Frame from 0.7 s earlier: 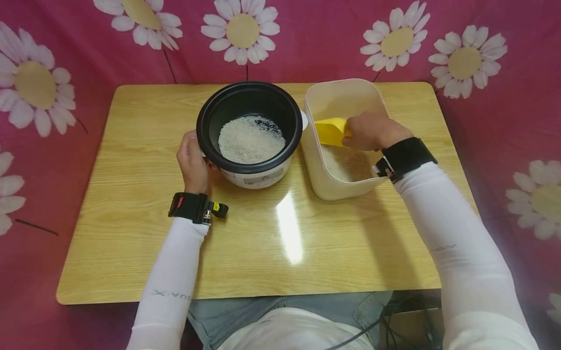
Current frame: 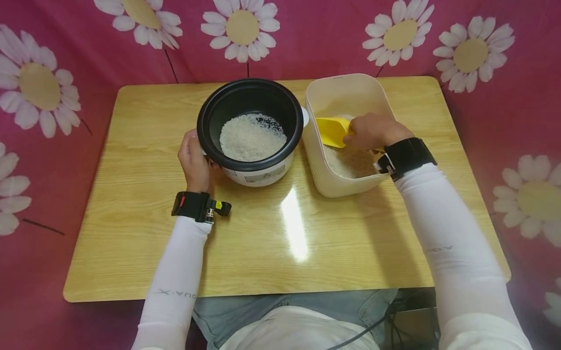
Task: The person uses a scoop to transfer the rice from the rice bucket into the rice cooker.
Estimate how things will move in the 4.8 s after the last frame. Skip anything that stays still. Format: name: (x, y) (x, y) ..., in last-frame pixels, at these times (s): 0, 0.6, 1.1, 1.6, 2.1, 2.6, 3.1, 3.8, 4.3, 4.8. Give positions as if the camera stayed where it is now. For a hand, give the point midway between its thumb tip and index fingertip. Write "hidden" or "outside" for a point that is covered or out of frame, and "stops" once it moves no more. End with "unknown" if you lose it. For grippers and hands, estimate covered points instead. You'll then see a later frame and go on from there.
yellow plastic scoop: (337, 132) (338, 132) (338, 132) (339, 133) (339, 132) (338, 132) (340, 125) (349, 136) (351, 142) (350, 152)
right hand: (349, 144) (351, 144) (349, 144) (349, 144) (350, 144) (349, 142) (353, 134) (361, 145) (360, 151) (357, 155)

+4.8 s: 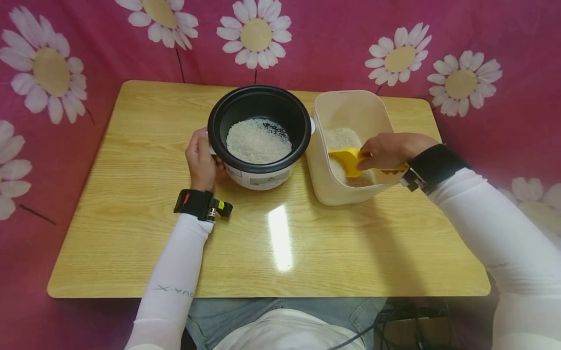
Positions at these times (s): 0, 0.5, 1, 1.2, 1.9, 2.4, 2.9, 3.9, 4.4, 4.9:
yellow plastic scoop: (352, 162) (352, 168) (352, 169) (352, 167) (364, 157) (374, 144) (380, 136) (347, 119) (304, 113) (292, 112)
right hand: (358, 166) (359, 171) (364, 175) (367, 173) (380, 167) (387, 161) (393, 157) (361, 142) (322, 136) (307, 136)

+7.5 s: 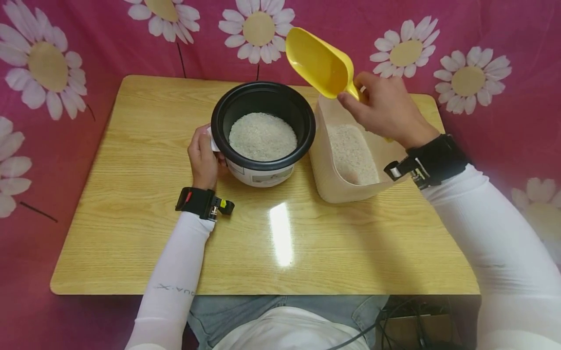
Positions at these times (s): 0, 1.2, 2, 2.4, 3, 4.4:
yellow plastic scoop: (331, 72) (359, 121) (362, 157) (356, 163) (344, 146) (342, 145)
right hand: (345, 102) (375, 135) (372, 161) (366, 169) (352, 157) (349, 157)

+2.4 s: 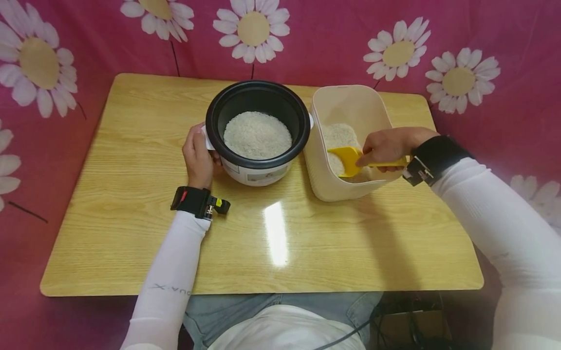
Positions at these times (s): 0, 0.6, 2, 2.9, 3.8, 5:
yellow plastic scoop: (351, 161) (339, 145) stops
right hand: (360, 167) (347, 156) stops

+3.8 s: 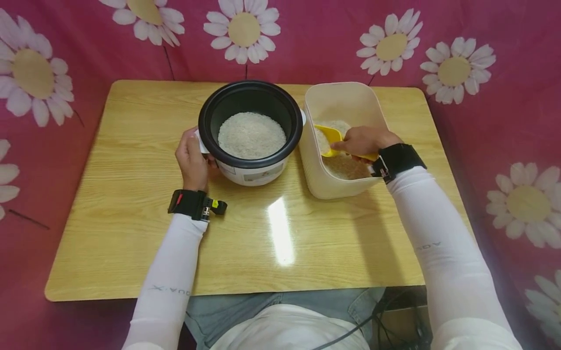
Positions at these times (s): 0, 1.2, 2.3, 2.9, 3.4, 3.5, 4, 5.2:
yellow plastic scoop: (331, 141) (331, 141) (332, 139) (335, 132) (341, 130) (342, 130) (347, 128) (354, 116)
right hand: (342, 155) (342, 156) (345, 150) (347, 146) (355, 145) (356, 145) (360, 145) (365, 138)

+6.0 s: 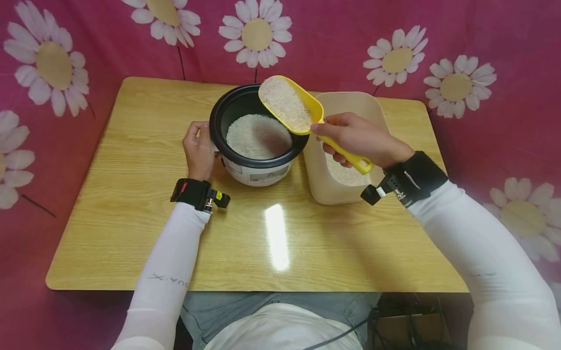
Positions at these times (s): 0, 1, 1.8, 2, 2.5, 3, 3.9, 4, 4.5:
yellow plastic scoop: (302, 114) (297, 108) (298, 96) (297, 93) (304, 90) (329, 93) (355, 116) (357, 118) (350, 129)
right hand: (318, 139) (315, 131) (319, 117) (319, 114) (322, 114) (341, 118) (368, 139) (369, 141) (363, 145)

